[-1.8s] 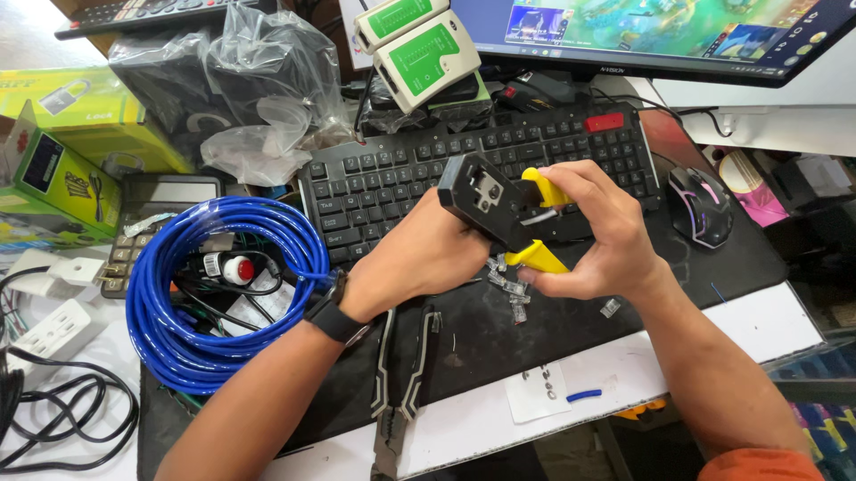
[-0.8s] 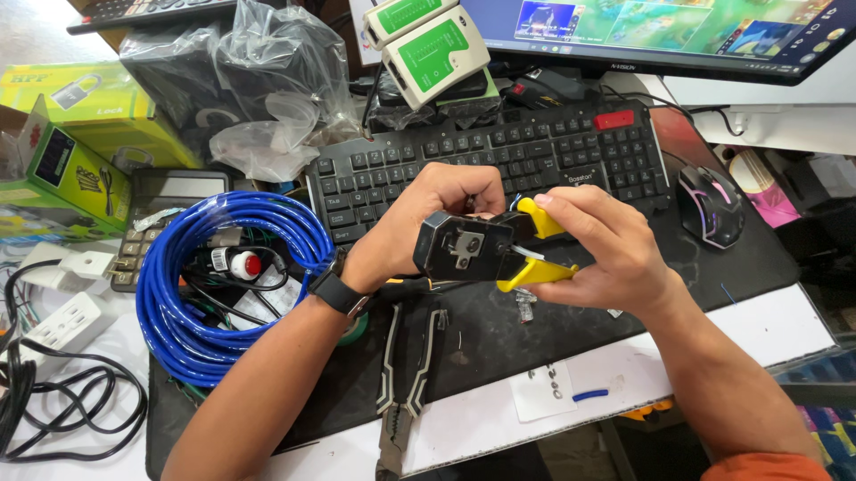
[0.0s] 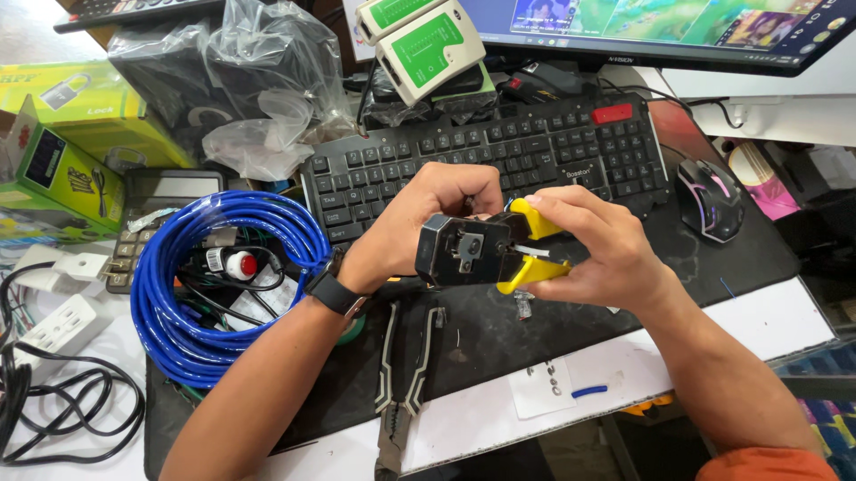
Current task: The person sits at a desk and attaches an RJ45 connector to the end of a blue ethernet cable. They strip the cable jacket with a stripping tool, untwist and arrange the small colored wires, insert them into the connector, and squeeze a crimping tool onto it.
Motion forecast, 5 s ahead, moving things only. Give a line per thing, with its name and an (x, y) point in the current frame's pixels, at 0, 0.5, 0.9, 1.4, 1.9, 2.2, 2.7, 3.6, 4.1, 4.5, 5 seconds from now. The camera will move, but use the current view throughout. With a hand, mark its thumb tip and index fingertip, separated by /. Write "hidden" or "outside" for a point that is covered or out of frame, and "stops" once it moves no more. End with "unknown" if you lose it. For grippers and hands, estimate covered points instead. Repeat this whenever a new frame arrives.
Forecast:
black crimping tool with yellow handles: (492, 250) (498, 229) (500, 203) (499, 212) (500, 204) (500, 203) (488, 268) (507, 227) (486, 230) stops
left hand: (497, 235)/(474, 226) (489, 232)/(484, 210) (489, 220)/(501, 204) (492, 217)/(498, 210) (490, 219)/(492, 209) (484, 213)/(500, 206) (464, 163)/(480, 193) (494, 181)/(479, 190) (499, 224)/(500, 181) (496, 210)/(496, 183) (494, 213)/(497, 191)
right hand: (523, 280)/(533, 201) (523, 275)/(538, 200) (516, 260)/(536, 183) (516, 261)/(544, 192) (517, 250)/(551, 183) (513, 237)/(555, 180) (516, 293)/(533, 217) (519, 274)/(546, 184) (507, 268)/(538, 189) (507, 263)/(542, 184) (513, 275)/(534, 193)

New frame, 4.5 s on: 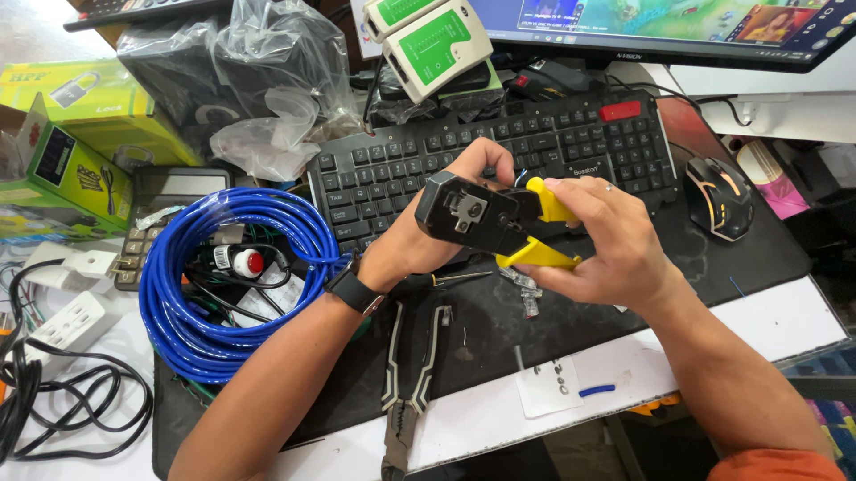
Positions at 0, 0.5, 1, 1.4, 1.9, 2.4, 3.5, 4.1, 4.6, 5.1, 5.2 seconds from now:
black crimping tool with yellow handles: (498, 222) (498, 228) (503, 217) (526, 226) (454, 348) (447, 345) (466, 350) stops
left hand: (505, 210)/(505, 183) (503, 213)/(506, 190) (486, 217)/(501, 180) (481, 177)/(479, 163) (489, 177)/(479, 170) (510, 205)/(499, 200) (521, 254)/(505, 241) (526, 267)/(517, 247) (507, 248)/(502, 237) (510, 260)/(505, 252) (515, 262)/(508, 253)
right hand: (516, 263)/(552, 183) (521, 275)/(544, 193) (526, 274)/(544, 202) (556, 305)/(546, 202) (508, 376)/(470, 294) (495, 379)/(462, 295) (535, 232)/(523, 228) (545, 234)/(543, 236) (542, 234)/(528, 230) (561, 246)/(539, 251) (560, 253)/(540, 254)

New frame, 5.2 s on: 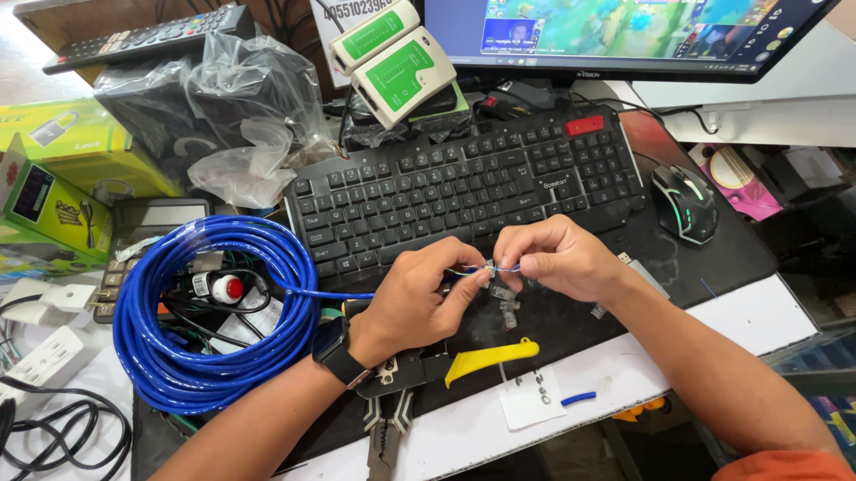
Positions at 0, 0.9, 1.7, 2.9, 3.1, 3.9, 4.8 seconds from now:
right hand: (529, 265)/(511, 268) (531, 247)/(511, 245) (528, 271)/(514, 275) (525, 258)/(504, 256) (523, 260)/(505, 258) (515, 274)/(499, 268) (516, 269)/(504, 263)

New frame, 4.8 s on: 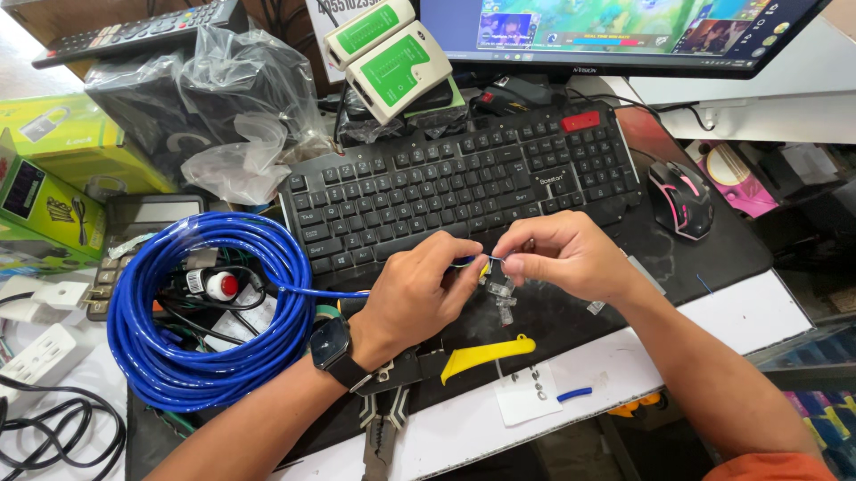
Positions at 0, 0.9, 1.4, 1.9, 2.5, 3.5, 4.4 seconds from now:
left hand: (482, 268)/(475, 250) (483, 272)/(476, 261) (483, 267)/(475, 256) (483, 267)/(472, 255) (489, 277)/(480, 266) stops
right hand: (512, 266)/(500, 260) (521, 277)/(507, 275) (512, 273)/(500, 276) (517, 267)/(503, 267) (518, 269)/(509, 272) (511, 280)/(503, 282) (514, 287)/(513, 287)

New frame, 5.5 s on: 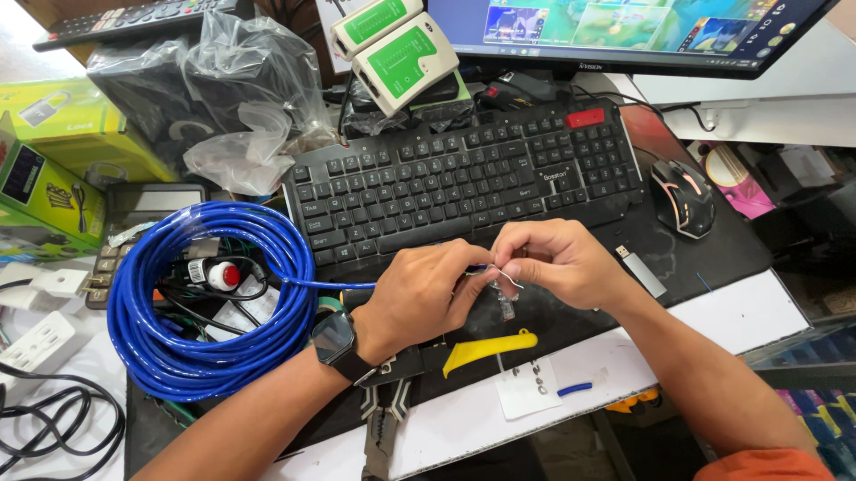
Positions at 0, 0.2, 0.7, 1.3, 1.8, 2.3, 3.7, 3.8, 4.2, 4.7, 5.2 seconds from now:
left hand: (496, 279)/(486, 264) (489, 285)/(488, 266) (488, 297)/(490, 282) (478, 280)/(469, 271) (475, 262)/(468, 246) (481, 264)/(472, 248) (480, 259)/(487, 234) (481, 257)/(485, 234) (488, 291)/(485, 272) (492, 288)/(488, 274) (492, 284)/(489, 274)
right hand: (508, 271)/(503, 270) (507, 275)/(501, 269) (501, 261)/(506, 273) (519, 235)/(521, 250) (520, 244)/(525, 270) (502, 242)/(504, 224) (490, 266)/(487, 250) (495, 258)/(495, 250) (499, 262)/(506, 254) (514, 271)/(505, 274) (521, 274)/(505, 275)

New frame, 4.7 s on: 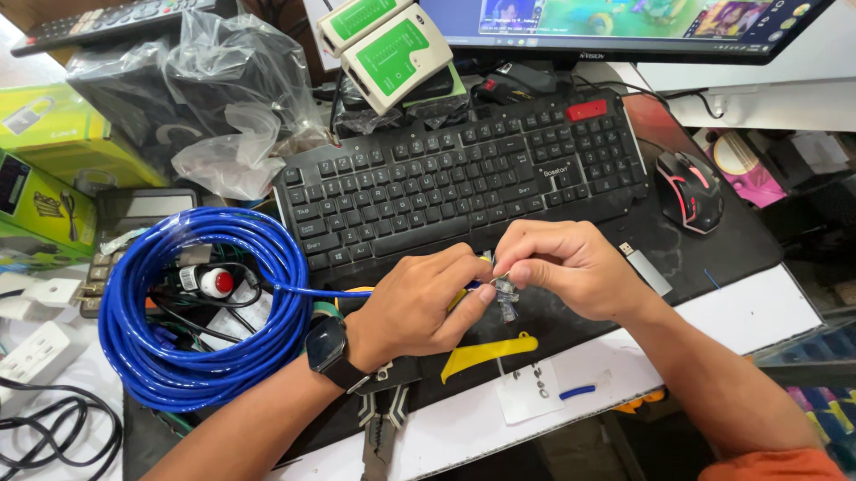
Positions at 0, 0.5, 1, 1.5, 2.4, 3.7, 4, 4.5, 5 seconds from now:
left hand: (490, 294)/(485, 280) (489, 290)/(487, 280) (490, 283)/(492, 265) (490, 270)/(488, 259) (486, 264)/(480, 257) (488, 274)/(482, 268) (482, 263)/(476, 257) (486, 266)/(480, 259) (489, 273)/(483, 266)
right hand: (512, 276)/(504, 278) (519, 278)/(503, 280) (516, 274)/(509, 279) (511, 255)/(513, 266) (515, 254)/(505, 256) (515, 255)/(510, 262) (514, 262)/(504, 258) (510, 260)/(506, 255) (514, 267)/(509, 265)

